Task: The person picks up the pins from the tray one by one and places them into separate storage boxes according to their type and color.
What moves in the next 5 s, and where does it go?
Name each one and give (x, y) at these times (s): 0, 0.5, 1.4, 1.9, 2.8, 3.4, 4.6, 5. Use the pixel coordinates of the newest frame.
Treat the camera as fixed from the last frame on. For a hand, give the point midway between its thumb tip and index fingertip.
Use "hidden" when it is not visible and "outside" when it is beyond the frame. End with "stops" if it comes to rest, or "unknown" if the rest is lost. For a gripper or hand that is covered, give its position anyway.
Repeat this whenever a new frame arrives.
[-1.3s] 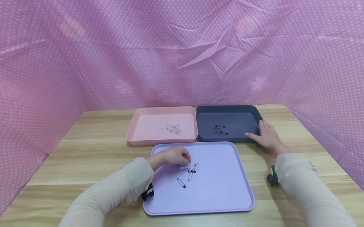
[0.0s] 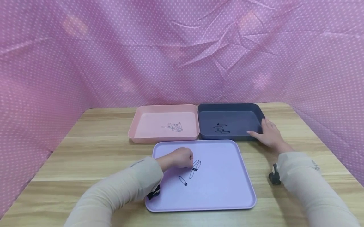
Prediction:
black safety pin: (195, 163) (196, 161) (202, 145) (215, 131) (225, 125) hidden hidden hidden
left hand: (188, 165) (189, 161) (197, 145) (209, 131) (220, 125) (219, 126) (213, 125) (209, 127)

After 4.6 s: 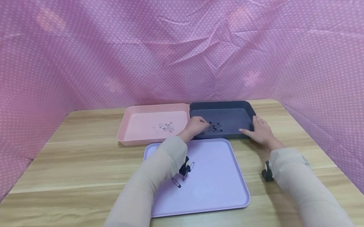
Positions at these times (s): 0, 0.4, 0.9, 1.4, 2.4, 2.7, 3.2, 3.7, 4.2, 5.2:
black safety pin: (176, 183) (176, 183) (176, 183) (176, 183) (176, 183) (177, 182) (176, 184) (177, 180) (190, 153) (214, 122)
left hand: (205, 125) (201, 127) (194, 134) (188, 147) (174, 174) (172, 179) (170, 181) (171, 177) (184, 152) (208, 122)

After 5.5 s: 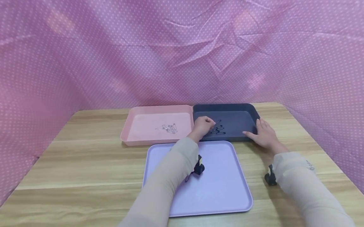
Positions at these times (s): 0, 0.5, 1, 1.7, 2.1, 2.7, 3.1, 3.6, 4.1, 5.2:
left hand: (212, 123) (206, 125) (205, 126) (207, 127) (208, 125) (206, 133) (200, 139) (191, 157) (184, 175) (182, 176)

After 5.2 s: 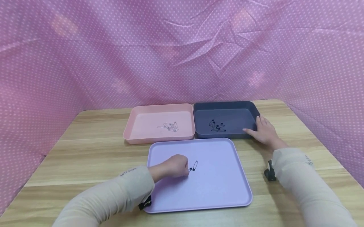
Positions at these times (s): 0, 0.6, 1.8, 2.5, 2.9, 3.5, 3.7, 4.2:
black safety pin: (189, 171) (188, 170) (201, 144) (213, 128) hidden hidden hidden hidden
left hand: (183, 173) (181, 170) (200, 140) (211, 125) (213, 122) stops

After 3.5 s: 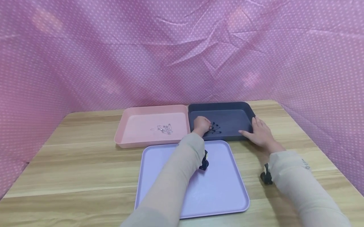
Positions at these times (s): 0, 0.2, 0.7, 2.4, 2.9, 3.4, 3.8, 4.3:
left hand: (207, 124) (207, 124) (209, 123) (194, 147) (190, 161) (187, 172) stops

